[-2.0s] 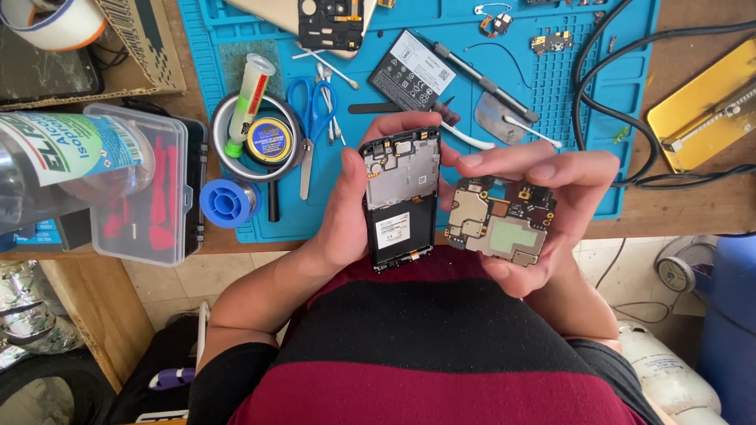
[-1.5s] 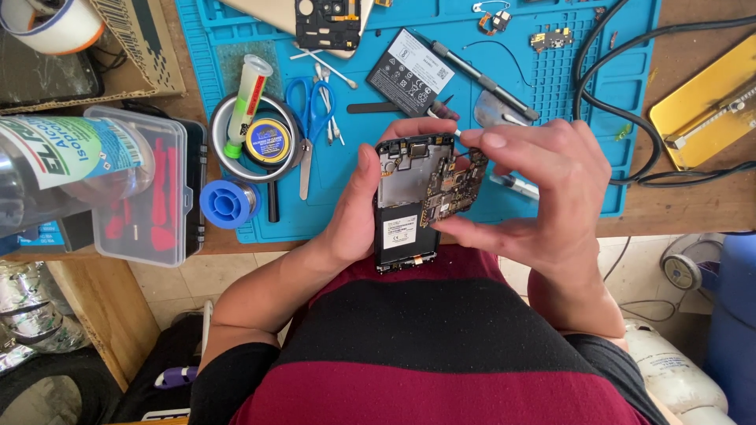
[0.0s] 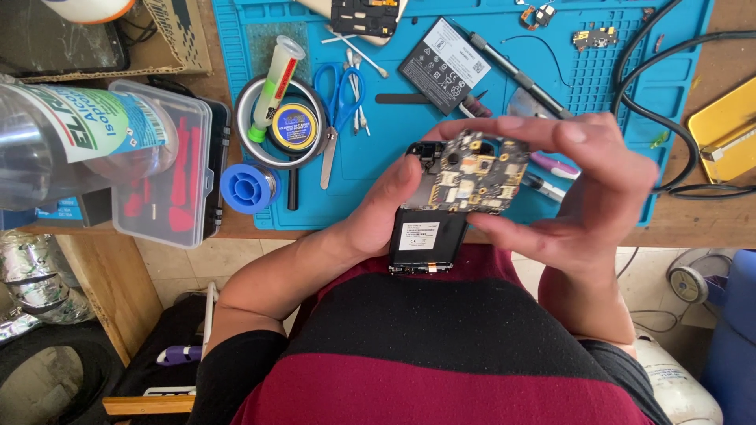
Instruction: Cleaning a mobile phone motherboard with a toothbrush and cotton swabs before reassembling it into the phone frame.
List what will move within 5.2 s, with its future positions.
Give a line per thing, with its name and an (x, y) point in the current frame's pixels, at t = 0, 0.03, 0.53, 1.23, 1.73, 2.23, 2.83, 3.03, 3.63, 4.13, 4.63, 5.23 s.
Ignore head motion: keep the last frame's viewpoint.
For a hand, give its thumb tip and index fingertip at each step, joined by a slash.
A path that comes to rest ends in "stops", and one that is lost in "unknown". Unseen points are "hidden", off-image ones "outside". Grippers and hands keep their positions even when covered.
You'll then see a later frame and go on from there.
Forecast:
black phone frame with silver inner plate: (430, 213) (429, 210) (439, 209) (436, 215) (437, 215) (439, 211) (436, 213) (436, 213) (438, 208) (432, 196) (429, 185) (421, 151)
phone motherboard: (478, 175) (491, 166) (462, 160) (452, 177) (447, 175) (450, 175) (447, 176) (447, 176) (453, 173) (447, 181) (456, 199) (505, 230)
left hand: (414, 164)/(488, 126) (412, 159)/(489, 122) (402, 142)/(483, 115) (396, 141)/(479, 112) (396, 142)/(479, 109) (402, 142)/(478, 107) (395, 146)/(479, 107) (398, 145)/(479, 106) (406, 155)/(471, 104) (384, 128)/(455, 95) (379, 129)/(451, 93) (423, 178)/(380, 62)
right hand: (473, 220)/(570, 125) (479, 215)/(588, 122) (451, 201)/(527, 140) (452, 220)/(509, 144) (450, 222)/(475, 168) (451, 226)/(484, 151) (455, 224)/(486, 136) (466, 211)/(488, 136) (459, 207)/(498, 153) (473, 209)/(503, 168) (517, 199)/(522, 190) (579, 276)/(560, 273)

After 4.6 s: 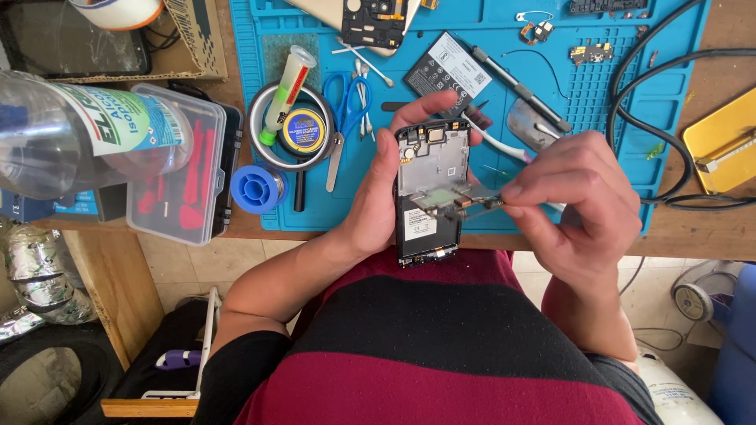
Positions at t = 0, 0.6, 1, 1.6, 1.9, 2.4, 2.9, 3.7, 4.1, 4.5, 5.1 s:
black phone frame with silver inner plate: (430, 189) (423, 156) (413, 122) stops
phone motherboard: (455, 201) (501, 231) (496, 222) (472, 223) (442, 185) (430, 175) (433, 182) (442, 204) (443, 203) (438, 203) (435, 199)
purple and white toothbrush: (519, 153) (519, 153) (519, 153) (519, 153) (519, 153) (519, 153) (533, 173) (496, 202) (457, 202) (485, 189) (580, 190)
left hand: (383, 133)/(452, 102) (424, 178)/(386, 71) (451, 298)/(466, 150) (434, 265)/(506, 171) (442, 240)/(434, 133) (438, 231)/(411, 119) (442, 235)/(420, 134) (446, 266)/(427, 150) (447, 262)/(432, 148) (439, 260)/(425, 147) (435, 261)/(420, 145)
right hand: (512, 202)/(518, 194) (572, 275)/(553, 272) (555, 263)/(553, 257) (537, 240)/(542, 241) (650, 206)/(652, 191) (569, 177)/(598, 155) (565, 169)/(590, 160) (574, 207)/(584, 178) (547, 209)/(571, 180) (568, 201)/(598, 173) (642, 198)/(652, 177)

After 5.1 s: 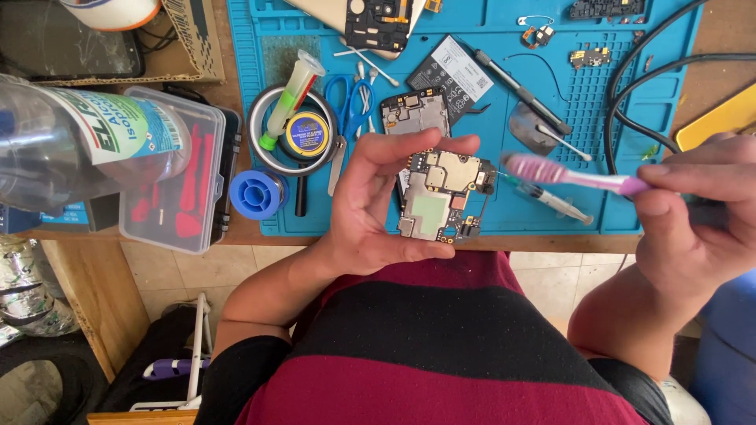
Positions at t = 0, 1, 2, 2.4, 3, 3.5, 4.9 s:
phone motherboard: (445, 196) (444, 194) (442, 199) (453, 204) (466, 193) (474, 205) (479, 214)
purple and white toothbrush: (614, 183) (565, 228) (587, 223) (684, 210) (578, 217) (588, 223) (594, 229)
left hand: (446, 259)/(430, 141) (451, 255)/(424, 137) (446, 264)/(424, 142) (464, 241)/(452, 141) (463, 216)/(485, 131) (471, 230)/(469, 143) (477, 239)/(478, 152)
right hand: (644, 193)/(652, 172) (595, 244)/(614, 216) (617, 232)/(629, 208) (704, 227)/(704, 200) (599, 224)/(619, 209) (609, 237)/(627, 216) (615, 234)/(635, 210)

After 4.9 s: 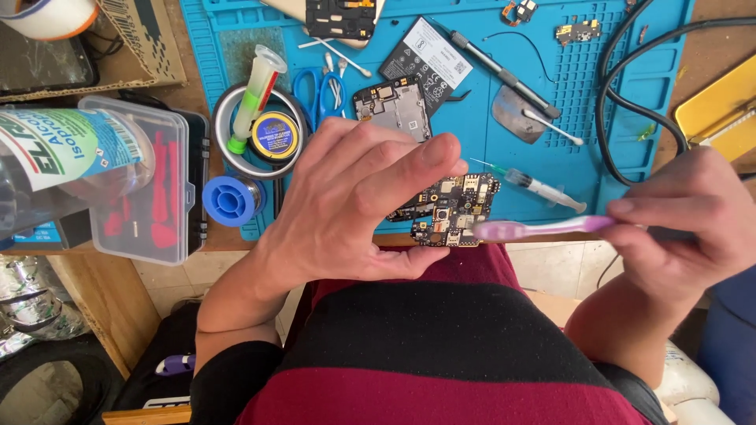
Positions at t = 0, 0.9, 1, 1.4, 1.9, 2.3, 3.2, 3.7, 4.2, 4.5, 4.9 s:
purple and white toothbrush: (576, 224) (527, 237) (521, 222) (545, 207) (648, 207) (483, 295) (463, 295) (453, 289) (452, 289) (495, 290) (611, 184)
left hand: (459, 234)/(445, 147) (457, 235)/(460, 132) (456, 240)/(462, 131) (454, 243)/(455, 130) (456, 241)/(440, 124) (471, 243)/(461, 125) (481, 246)/(460, 139) (481, 250)/(464, 143) (482, 254)/(470, 144) (471, 232)/(464, 145) (455, 224)/(442, 146)
right hand: (608, 220)/(629, 193) (549, 244)/(574, 217) (547, 228)/(574, 206) (571, 225)/(603, 198) (669, 226)/(633, 174) (471, 278)/(468, 223) (453, 257)/(460, 224) (453, 257)/(452, 220) (454, 257)/(454, 220) (482, 270)/(489, 214) (620, 207)/(601, 190)

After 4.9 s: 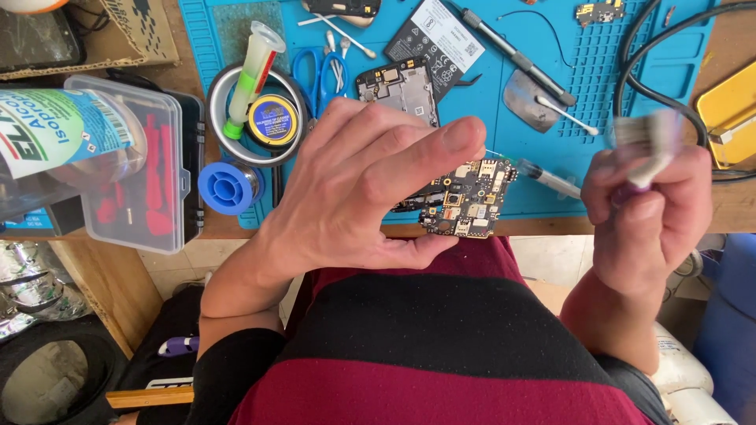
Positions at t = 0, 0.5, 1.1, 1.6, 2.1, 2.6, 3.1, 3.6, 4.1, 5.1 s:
phone motherboard: (467, 198) (460, 200) (458, 206) (452, 200) (403, 149) (474, 223) (497, 219) (445, 181) (455, 201) (494, 187)
purple and white toothbrush: (635, 177) (564, 242) (565, 230) (564, 215) (552, 153) stops
left hand: (466, 216)/(460, 133) (461, 226)/(455, 127) (459, 229)/(447, 142) (453, 226)/(440, 131) (423, 215)/(241, 60) (461, 270)/(400, 141) (445, 273)/(368, 109) (441, 244)/(400, 135) (436, 258)/(383, 147) (417, 219)/(394, 72)
right hand: (645, 202)/(622, 184) (596, 240)/(584, 220) (613, 223)/(601, 208) (616, 206)/(602, 197) (571, 182)/(600, 151) (522, 258)/(435, 163) (517, 273)/(443, 197) (434, 214)/(480, 127) (449, 244)/(547, 187) (490, 242)/(525, 148)

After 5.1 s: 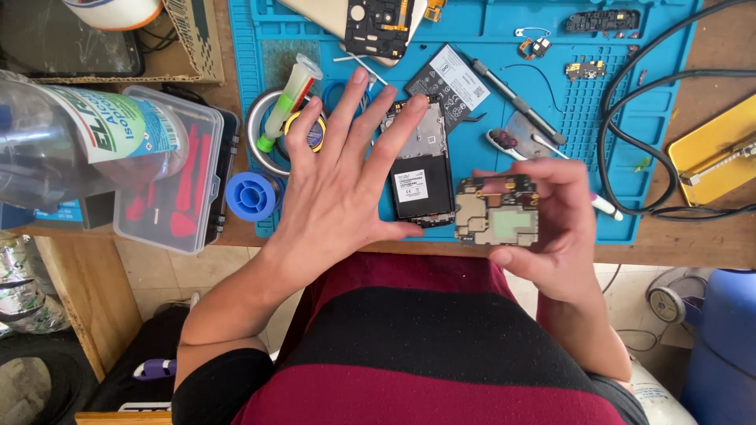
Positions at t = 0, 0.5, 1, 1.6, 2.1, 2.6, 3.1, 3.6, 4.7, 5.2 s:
black phone frame with silver inner plate: (419, 159) (425, 172) (434, 211) (327, 217) (291, 206) (291, 212) (269, 226) (401, 214) (444, 280) (440, 260)
phone motherboard: (496, 211) (447, 218) (465, 263) (489, 222) (428, 195) (436, 187) stops
white cotton swab: (552, 148) (552, 148) (552, 148) (552, 148) (552, 148) (552, 148) (552, 148) (566, 151) (528, 221) (543, 209)
left hand: (424, 237)/(417, 103) (434, 231)/(426, 131) (430, 256)/(416, 154) (263, 198)/(357, 129) (223, 197)/(321, 120) (217, 209)/(325, 130) (193, 247)/(301, 159) (321, 202)/(420, 143) (420, 269)/(517, 192) (399, 228)/(510, 170)
right hand: (494, 257)/(526, 175) (455, 258)/(455, 175) (487, 310)/(468, 212) (479, 262)/(518, 192) (421, 223)/(443, 167) (431, 232)/(459, 162) (428, 255)/(463, 247) (570, 159)/(592, 161) (536, 222)/(563, 225) (527, 216)/(566, 219)

